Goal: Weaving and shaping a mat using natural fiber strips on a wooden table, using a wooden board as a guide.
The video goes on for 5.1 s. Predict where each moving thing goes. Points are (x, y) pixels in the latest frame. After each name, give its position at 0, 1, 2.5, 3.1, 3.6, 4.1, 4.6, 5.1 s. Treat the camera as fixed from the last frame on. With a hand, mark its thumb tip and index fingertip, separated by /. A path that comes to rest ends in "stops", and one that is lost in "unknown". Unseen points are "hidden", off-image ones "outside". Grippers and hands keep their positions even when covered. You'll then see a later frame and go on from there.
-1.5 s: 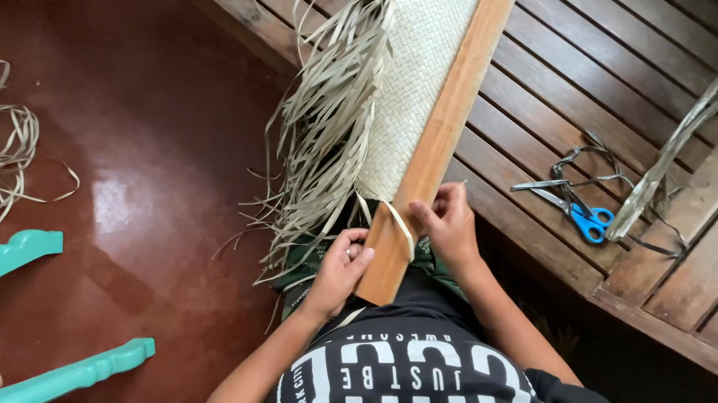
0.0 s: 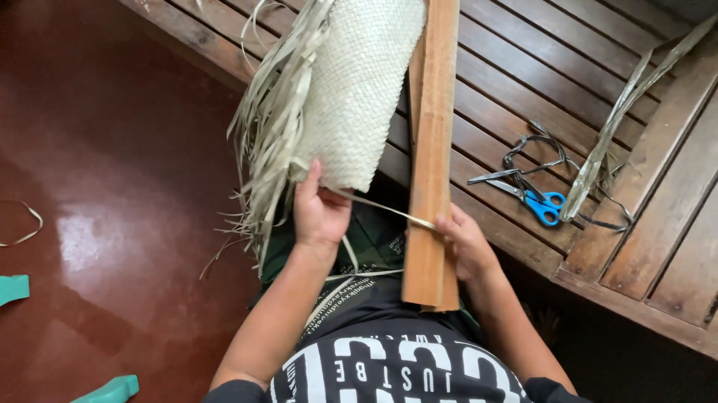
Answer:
woven fiber mat with loose strips: (353, 90) (410, 124) (431, 112) (426, 107) (443, 103) (436, 75) (437, 99) (428, 78)
pair of long wooden boards: (434, 123) (540, 128) (542, 111) stops
left hand: (315, 160)/(314, 155) (365, 200)/(341, 170) (296, 282)/(298, 280) (307, 274)/(300, 273) (450, 151)/(444, 111) (394, 100)/(421, 89) (341, 65)/(340, 57) (388, 182)/(392, 187)
right hand: (433, 217)/(428, 200) (498, 234)/(518, 258) (471, 11)/outside (459, 6)/(483, 17) (459, 10)/(479, 23) (430, 73)/(443, 43) (464, 104)/(450, 80) (410, 95)/(435, 57)

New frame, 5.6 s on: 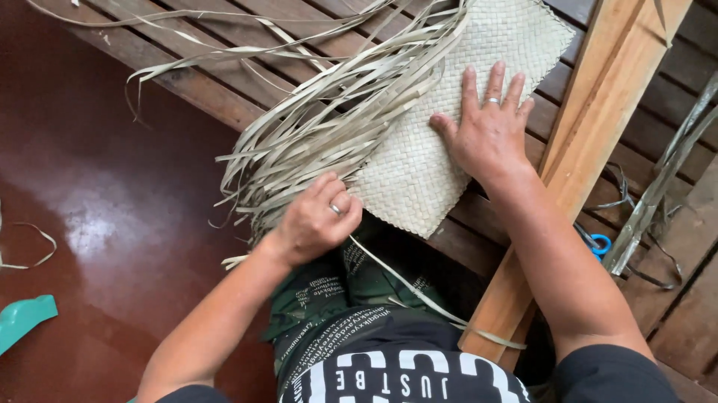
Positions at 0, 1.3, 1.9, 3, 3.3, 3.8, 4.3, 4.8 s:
woven fiber mat with loose strips: (443, 112) (447, 104) (450, 99) (447, 108) (449, 104) (451, 104) (442, 116) (436, 112)
left hand: (353, 195)/(357, 202) (441, 249)/(453, 214) (443, 245)/(453, 210) (438, 269)/(452, 203) (473, 263)/(452, 201) (487, 208)/(476, 140) (473, 83)/(491, 39) (451, 1)/outside
right hand: (430, 112)/(470, 66) (467, 40)/(510, 1) (429, 121)/(469, 84) (459, 64)/(512, 27) (458, 66)/(511, 31) (481, 40)/(521, 11) (484, 45)/(503, 15) (480, 49)/(500, 18)

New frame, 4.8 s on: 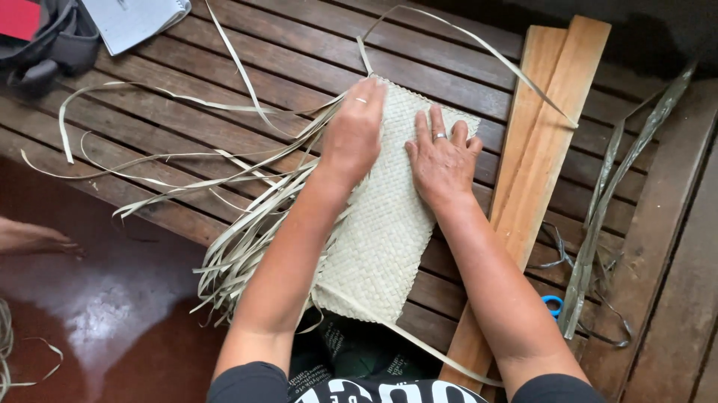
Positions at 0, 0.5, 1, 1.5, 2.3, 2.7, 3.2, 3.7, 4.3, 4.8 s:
left hand: (373, 114)/(383, 84) (411, 141)/(412, 110) (408, 139)/(413, 106) (403, 143)/(409, 114) (362, 114)/(361, 110) (372, 112)/(367, 110) (363, 104)/(366, 112) (365, 106)/(364, 111) (368, 112)/(365, 112) (374, 112)/(379, 101)
right hand: (408, 145)/(422, 116) (416, 150)/(426, 118) (409, 144)/(437, 115) (413, 134)/(426, 107) (413, 131)/(426, 106) (414, 131)/(424, 107) (414, 131)/(424, 106) (413, 130)/(424, 103) (412, 132)/(421, 105) (410, 134)/(420, 109)

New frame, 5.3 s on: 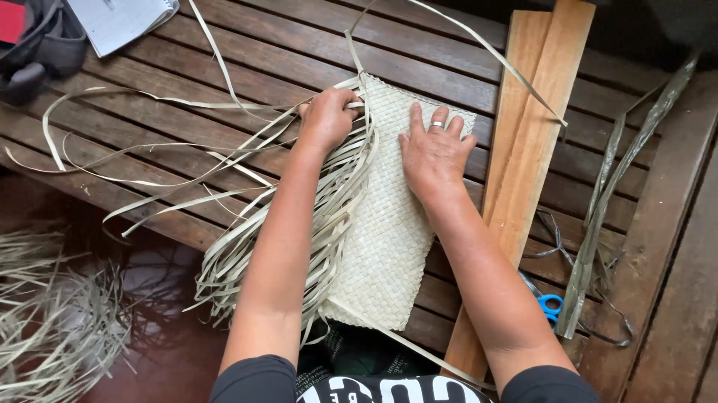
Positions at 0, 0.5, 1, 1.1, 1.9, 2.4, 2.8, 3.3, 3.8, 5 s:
woven fiber mat with loose strips: (381, 199) (379, 198) (381, 201) (380, 201) (378, 203) (382, 200) (380, 199) (369, 214) (375, 210) (370, 201)
left hand: (357, 112)/(362, 107) (353, 113)/(357, 107) (352, 116)/(355, 110) (350, 117)/(351, 111) (389, 143)/(386, 150) (408, 263)/(393, 218) (351, 272)/(387, 236) (346, 334)/(341, 316) (329, 305)/(330, 314) (364, 321)/(348, 304)
right hand: (402, 134)/(417, 107) (400, 129)/(422, 104) (397, 127)/(412, 101) (398, 129)/(412, 103) (395, 140)/(411, 109) (392, 140)/(426, 103) (416, 139)/(440, 105) (394, 204)/(413, 156) (435, 285)/(430, 267) (376, 258)/(401, 209)

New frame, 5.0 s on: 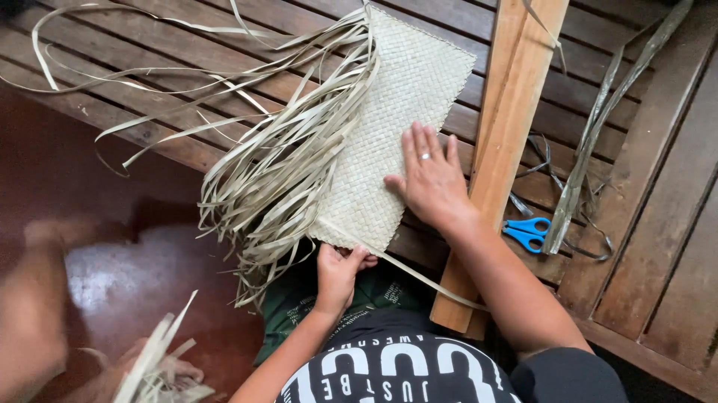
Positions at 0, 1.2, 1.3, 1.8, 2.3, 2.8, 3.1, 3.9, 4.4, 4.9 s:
left hand: (365, 248)/(349, 235) (416, 247)/(407, 208) (416, 248)/(407, 207) (412, 250)/(404, 208) (412, 250)/(404, 208) (413, 253)/(402, 207) (419, 269)/(404, 210) (393, 217)/(374, 174) stops
right hand: (381, 180)/(406, 136) (414, 138)/(442, 110) (414, 142)/(443, 110) (458, 146)/(452, 112) (461, 127)/(452, 105) (374, 144)/(399, 105) (369, 91)/(400, 51) (374, 107)/(392, 74) (376, 85)/(390, 55) (375, 56)/(385, 31)

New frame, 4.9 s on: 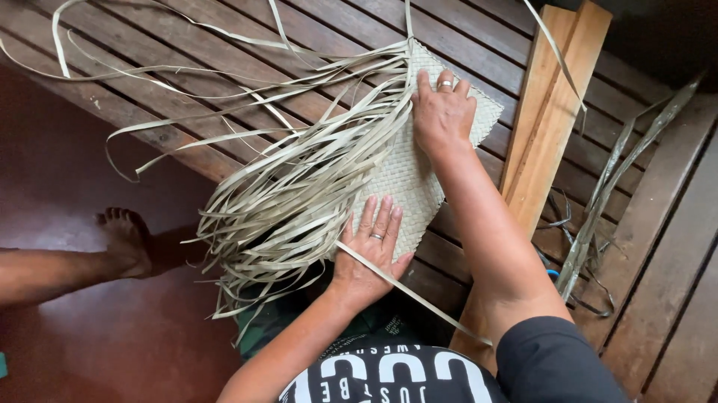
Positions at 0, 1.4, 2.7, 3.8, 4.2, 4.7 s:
woven fiber mat with loose strips: (402, 157) (399, 168) (397, 177) (402, 176) (403, 174) (405, 184)
left hand: (411, 254)/(399, 208) (336, 274)/(331, 231) (357, 265)/(367, 265) (333, 283)/(355, 284) (333, 250)/(345, 240) (333, 229)/(350, 208)
right hand: (411, 94)/(423, 72) (423, 153)/(442, 118) (442, 309)/(479, 256) (388, 298)/(380, 266) (398, 295)/(395, 269) (399, 290)/(395, 269)

